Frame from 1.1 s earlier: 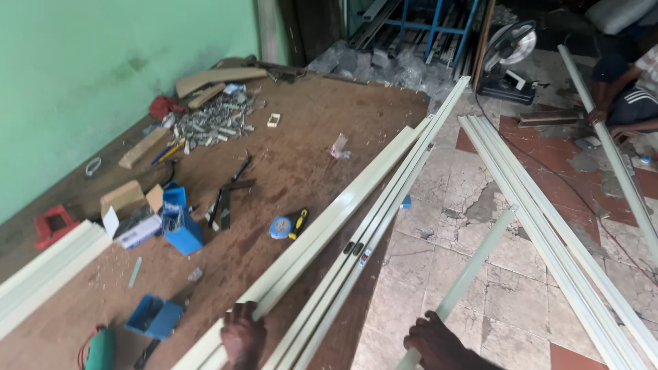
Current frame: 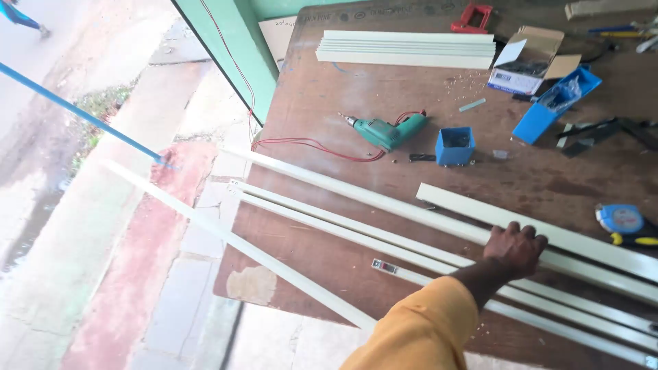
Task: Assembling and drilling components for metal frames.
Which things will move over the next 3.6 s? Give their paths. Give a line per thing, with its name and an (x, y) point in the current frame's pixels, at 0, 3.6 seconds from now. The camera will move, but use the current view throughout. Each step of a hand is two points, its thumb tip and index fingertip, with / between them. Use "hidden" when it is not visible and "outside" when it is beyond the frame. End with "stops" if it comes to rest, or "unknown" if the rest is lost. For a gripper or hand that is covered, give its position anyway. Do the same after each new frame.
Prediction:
long cream aluminium profile with drilled end: (278, 267) (572, 354)
long plain cream aluminium profile: (463, 230) (511, 247)
left hand: (543, 260)/(547, 245) (390, 326)/(396, 302)
right hand: outside/(498, 365) (596, 365)/(616, 350)

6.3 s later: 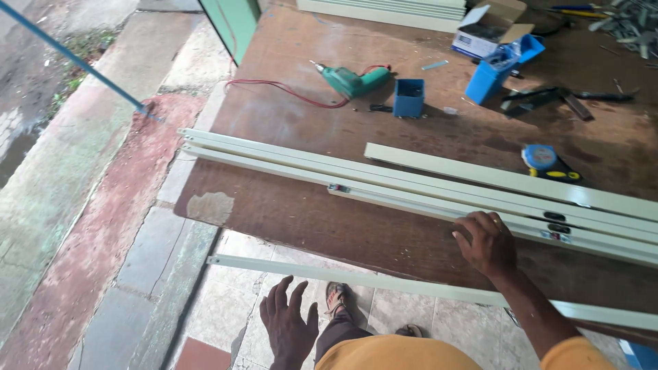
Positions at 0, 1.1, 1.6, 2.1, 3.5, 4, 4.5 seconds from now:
long cream aluminium profile with drilled end: (452, 293) (452, 293) (406, 278) (407, 275) hidden (363, 210) (350, 221)
shorter cream aluminium profile with rollers: (519, 228) (352, 215) hidden hidden (123, 321) (123, 325) (135, 297)
left hand: (315, 306)/(303, 282) (196, 187)/(210, 187) unknown
right hand: (458, 235)/(461, 224) (364, 245)/(357, 236) (410, 291)/(405, 264) (407, 289)/(413, 263) unknown

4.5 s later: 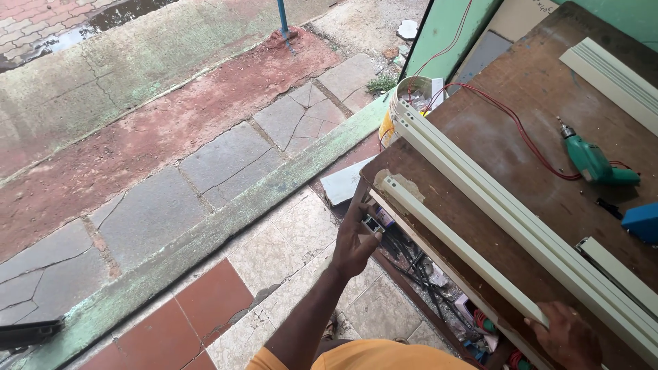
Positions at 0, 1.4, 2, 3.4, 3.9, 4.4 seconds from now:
long cream aluminium profile with drilled end: (509, 294) (534, 311) (534, 311) (536, 303) (511, 289) (509, 245)
shorter cream aluminium profile with rollers: (355, 247) (361, 270) (358, 272) (388, 255) (359, 224) (349, 196)
left hand: (379, 236)/(374, 215) (417, 289)/(416, 263) (414, 284)/(415, 261) (419, 267)/(403, 246) (378, 226)/(368, 214) (364, 198)/(357, 183)
right hand: (529, 320)/(542, 308) (434, 270)/(423, 267) (426, 280)/(420, 269) (442, 265)/(445, 256) (468, 265)/(478, 251) (507, 272)/(526, 234)

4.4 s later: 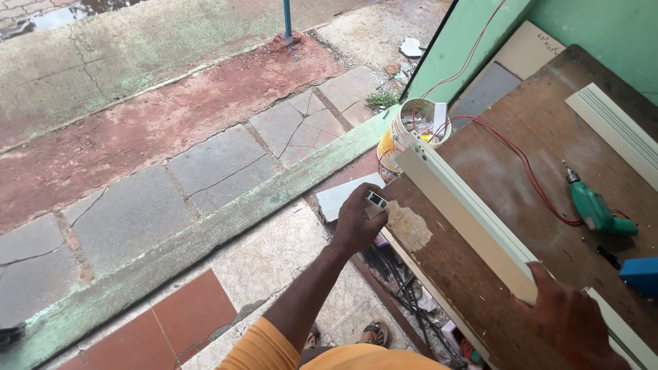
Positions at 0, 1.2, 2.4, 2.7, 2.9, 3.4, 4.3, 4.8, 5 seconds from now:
long cream aluminium profile with drilled end: (514, 273) (494, 281) (489, 283) (487, 284) (486, 283) (486, 284) (488, 282) (493, 284) (499, 280)
shorter cream aluminium profile with rollers: (370, 209) (320, 224) (311, 226) (309, 227) (309, 227) (307, 230) stops
left hand: (386, 213)/(380, 196) (388, 218)/(382, 182) (383, 213)/(375, 181) (382, 213)/(374, 182) (383, 213)/(374, 181) (381, 214)/(373, 182) (377, 211)/(374, 182) (375, 217)/(373, 183) (378, 220)/(378, 190)
right hand: (514, 300)/(534, 265) (489, 315)/(518, 288) (476, 314)/(508, 291) (474, 317)/(513, 286) (471, 314)/(510, 285) (472, 315)/(512, 285) (474, 315)/(511, 290) (479, 315)/(515, 290) (497, 317)/(507, 294)

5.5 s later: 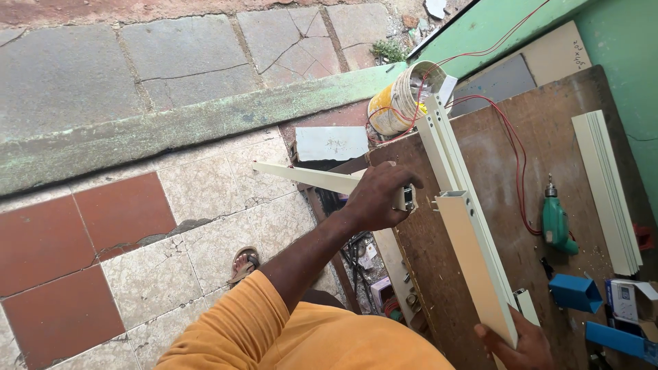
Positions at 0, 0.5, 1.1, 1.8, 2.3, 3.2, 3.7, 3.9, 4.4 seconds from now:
long cream aluminium profile with drilled end: (485, 296) (494, 275) (509, 222) (471, 183) (477, 181) (466, 191) stops
shorter cream aluminium profile with rollers: (331, 181) (337, 172) (364, 109) (353, 110) stops
left hand: (407, 211)/(418, 187) (408, 203)/(419, 184) (428, 129)/(434, 98) (423, 132)/(428, 116) (420, 133)/(428, 119) (424, 128)/(434, 115) (427, 129)/(435, 114) stops
right hand: (481, 330)/(488, 310) (479, 298)/(481, 280) (484, 213)/(491, 202) (446, 156)/(454, 142) (447, 146)/(451, 136) (450, 135)/(444, 134) stops

